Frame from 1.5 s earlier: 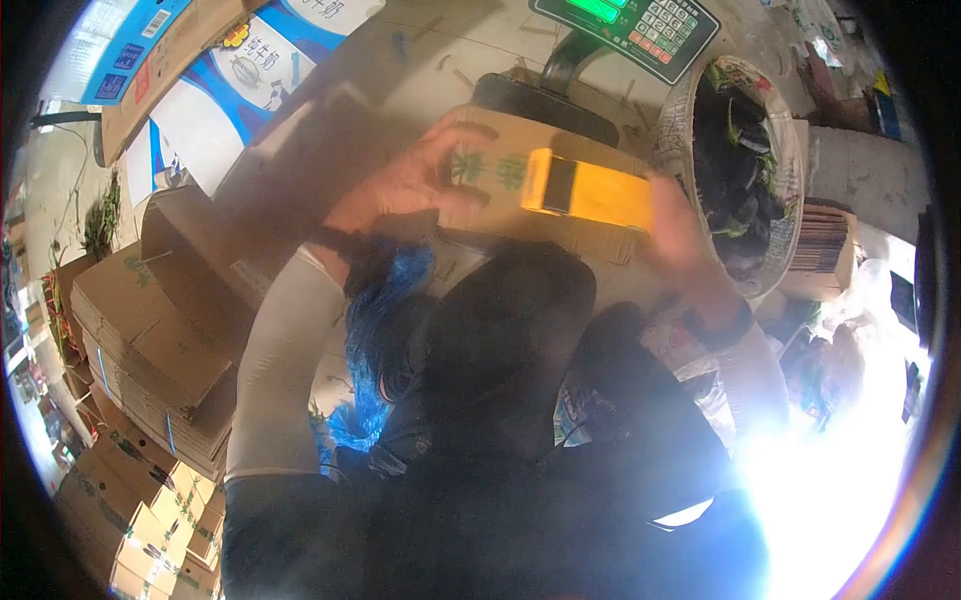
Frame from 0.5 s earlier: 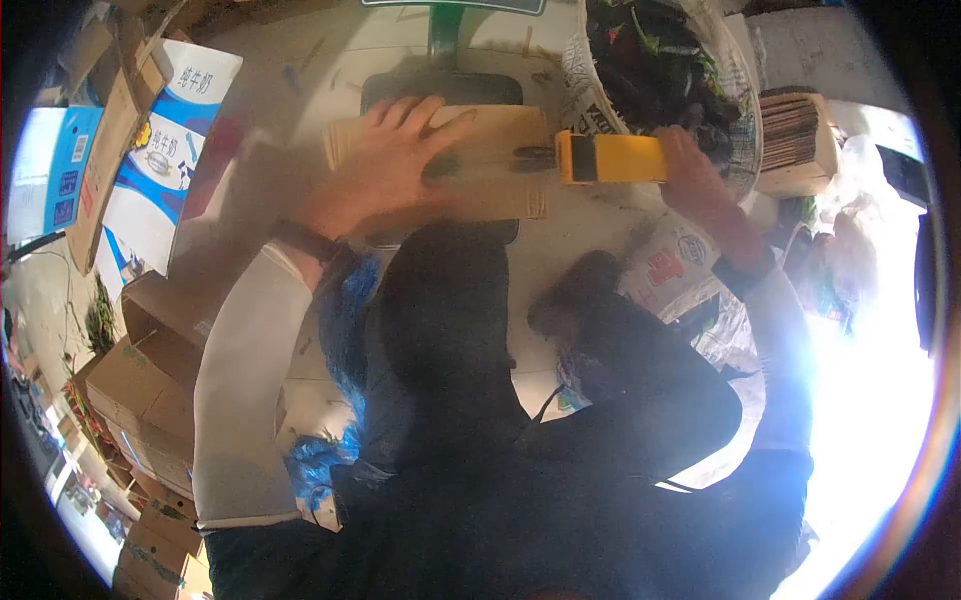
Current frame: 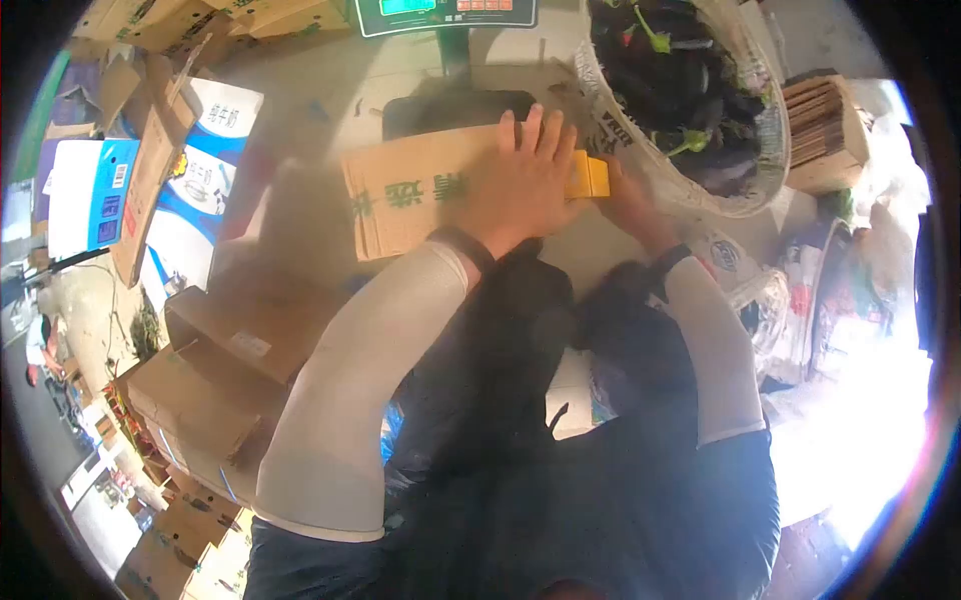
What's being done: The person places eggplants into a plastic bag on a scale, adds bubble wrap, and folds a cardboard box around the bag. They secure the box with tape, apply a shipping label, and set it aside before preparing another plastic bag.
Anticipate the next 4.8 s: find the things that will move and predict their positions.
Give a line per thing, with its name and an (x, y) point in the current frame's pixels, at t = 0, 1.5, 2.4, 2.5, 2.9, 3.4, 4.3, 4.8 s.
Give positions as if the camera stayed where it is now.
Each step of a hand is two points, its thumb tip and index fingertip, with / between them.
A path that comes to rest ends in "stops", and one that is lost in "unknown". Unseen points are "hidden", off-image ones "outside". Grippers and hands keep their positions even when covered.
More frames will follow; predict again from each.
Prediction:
cardboard box with green print: (451, 187) (513, 200) (432, 188) (425, 189) (442, 197) stops
yellow tape dispenser: (590, 177) (574, 178) (577, 233) (585, 228) (599, 198) stops
left hand: (579, 195)/(573, 129) (553, 166)/(562, 121) (357, 151)/(343, 140) (348, 152)/(336, 141) (388, 147)/(362, 138) (381, 155)/(341, 138) (384, 156)/(347, 138) (375, 156)/(340, 138)
right hand: (599, 191)/(601, 156) (579, 170)/(581, 166) (583, 248)/(586, 239) (595, 229)/(602, 219) (555, 169)/(543, 157) (549, 162)/(546, 168) (521, 161)/(522, 166) (548, 163)/(546, 180)

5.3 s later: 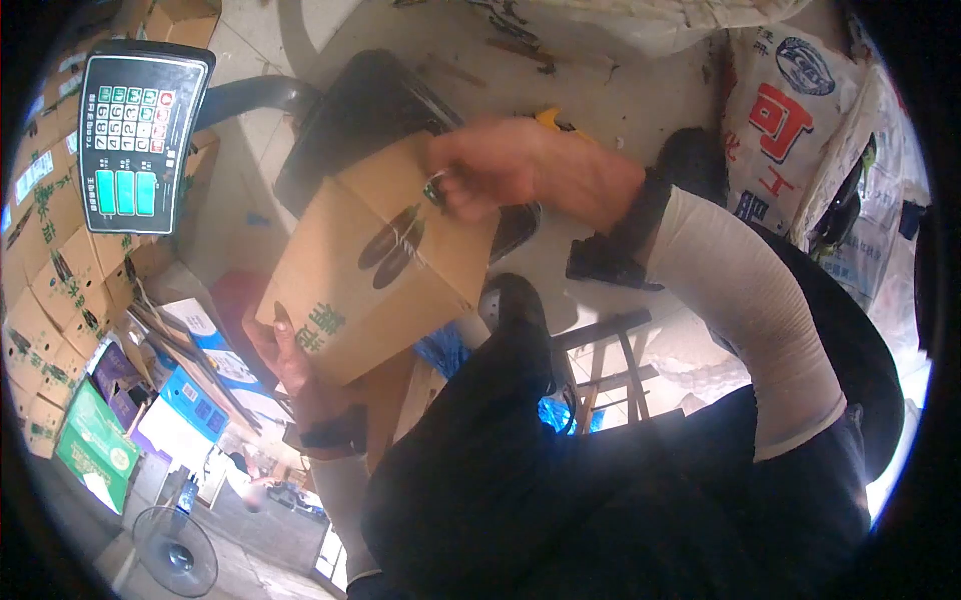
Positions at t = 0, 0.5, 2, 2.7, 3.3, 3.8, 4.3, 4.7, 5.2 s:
white label scrap: (432, 189) (432, 189) (432, 189) (432, 189) (449, 187) (456, 197) (455, 198) (452, 201) (441, 188)
right hand: (422, 171)/(444, 170) (432, 170)/(451, 174) (462, 164)/(448, 155) (438, 174)/(419, 161) (467, 163)/(446, 157) (481, 175)/(449, 177) (479, 199)/(461, 183) (480, 224)/(454, 185) (472, 186)/(457, 181)

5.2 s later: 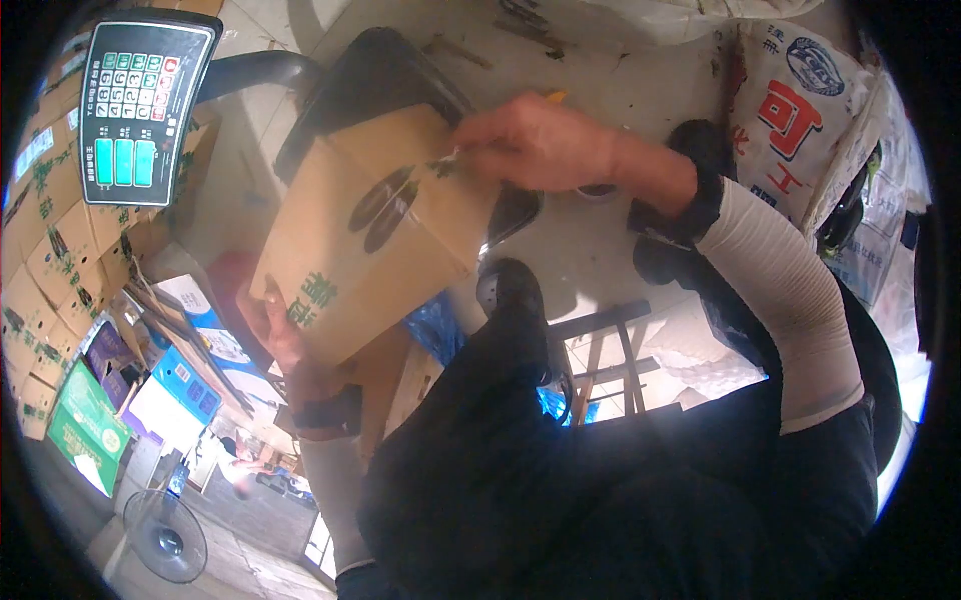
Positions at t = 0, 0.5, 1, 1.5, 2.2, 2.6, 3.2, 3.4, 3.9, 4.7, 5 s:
cardboard box with green print: (372, 232) (372, 245) (384, 234) (385, 231) (386, 226) (388, 217) stops
white label scrap: (447, 156) (461, 156) hidden hidden (482, 145) (482, 145) (487, 140) (491, 139) (505, 146) stops
left hand: (259, 294)/(253, 273) (444, 168)/(444, 113) (437, 153)/(431, 147) (444, 154)/(439, 152) (441, 146)/(434, 143) (439, 140)/(434, 128) (446, 146)/(436, 140) (450, 142)/(437, 139) (451, 148)/(440, 142) (464, 151)/(458, 146) (455, 148)/(447, 143)
right hand: (479, 159)/(463, 155) (478, 145)/(468, 140) (490, 149)/(468, 137) (466, 135)/(470, 155) (531, 147)/(542, 137) (513, 131)/(492, 107) (492, 136)/(484, 142) (493, 135)/(477, 128) (481, 142)/(485, 147) (460, 150)/(475, 154) (542, 155)/(542, 145)

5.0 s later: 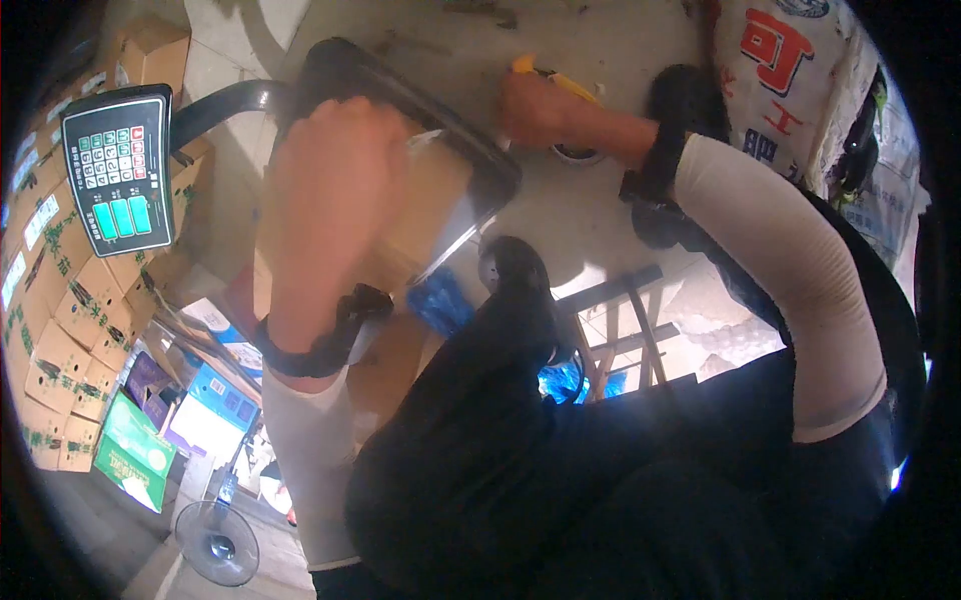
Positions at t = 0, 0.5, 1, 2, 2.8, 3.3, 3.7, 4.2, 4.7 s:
cardboard box with green print: (368, 219) (367, 222) (364, 227) (347, 228) stops
white label scrap: (423, 139) (423, 139) (425, 143) hidden (341, 159) (194, 344) (219, 519) (178, 536) (198, 553)
left hand: (390, 149)/(383, 145) (381, 135)/(370, 130) (387, 143)/(381, 134) (386, 149)/(400, 122) (404, 142)/(405, 107) (298, 210)/(315, 151) (306, 350)/(335, 239) (198, 376)/(185, 304) (236, 409)/(205, 337)
right hand: (511, 130)/(511, 120) (487, 119)/(487, 109) (450, 144)/(438, 135) (436, 101)/(434, 92) (384, 111)/(374, 42) (339, 259)/(334, 188) (283, 298)/(310, 242) (276, 417)/(207, 337) (263, 422)/(228, 411)

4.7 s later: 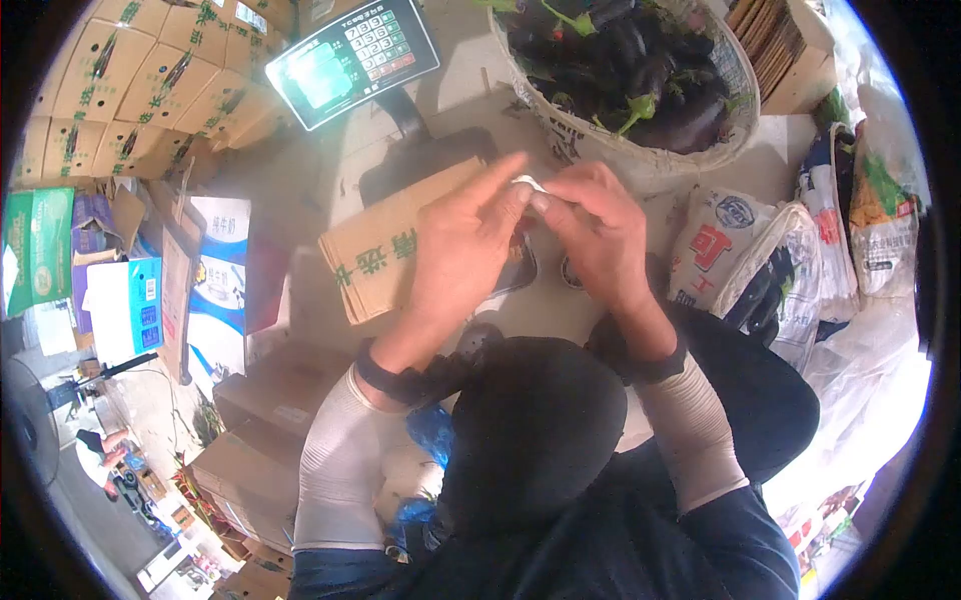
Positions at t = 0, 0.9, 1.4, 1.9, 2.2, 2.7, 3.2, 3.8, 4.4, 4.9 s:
yellow tape dispenser: (572, 267) (572, 267) (572, 267) (572, 267) (572, 267) (572, 267) (572, 267) (575, 255) (568, 244) (543, 222)
white label scrap: (527, 184) (510, 205) (534, 200) (517, 220) (520, 217) hidden hidden hidden hidden hidden
left hand: (523, 194)/(519, 167) (502, 205)/(495, 206) (520, 214)/(529, 197) (504, 210)/(513, 231) (510, 232)/(510, 230) (540, 262)/(537, 244) (499, 218)/(502, 214) (474, 159)/(475, 185) (337, 182)/(330, 187) (337, 221)/(321, 222)
right hand: (540, 206)/(543, 187) (526, 229)/(514, 216) (544, 204)/(532, 205) (528, 232)/(518, 200) (536, 232)/(544, 223) (534, 218)/(532, 251) (619, 238)/(618, 248) (596, 239)/(608, 234) (590, 250)/(581, 236) (555, 239)/(551, 210)

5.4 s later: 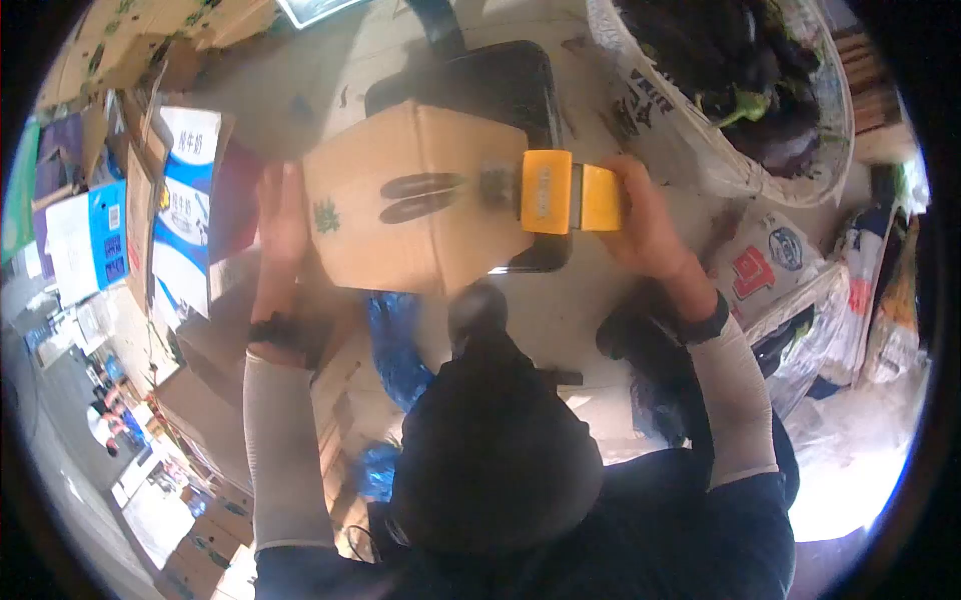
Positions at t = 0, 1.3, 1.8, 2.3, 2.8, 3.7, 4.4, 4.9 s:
cardboard box with green print: (416, 199) (426, 214) (416, 207) (393, 201) (388, 195) (388, 211) (428, 193) (457, 156)
yellow tape dispenser: (568, 195) (536, 210) (547, 185) (599, 162) (618, 195) (646, 234) (636, 236) (630, 237)
left hand: (289, 166)/(284, 157) (308, 167)/(297, 155) (306, 165)/(297, 160) (334, 155)/(310, 148) (338, 158)/(316, 143) (293, 162)/(338, 159) (244, 180)/(301, 161) (369, 120)/(348, 98)
right hand: (590, 218)/(598, 167) (576, 204)/(552, 157) (596, 179)/(577, 149) (552, 183)/(559, 183) (658, 218)/(657, 192) (545, 147)/(537, 129) (596, 135)/(544, 127) (632, 225)/(647, 208)

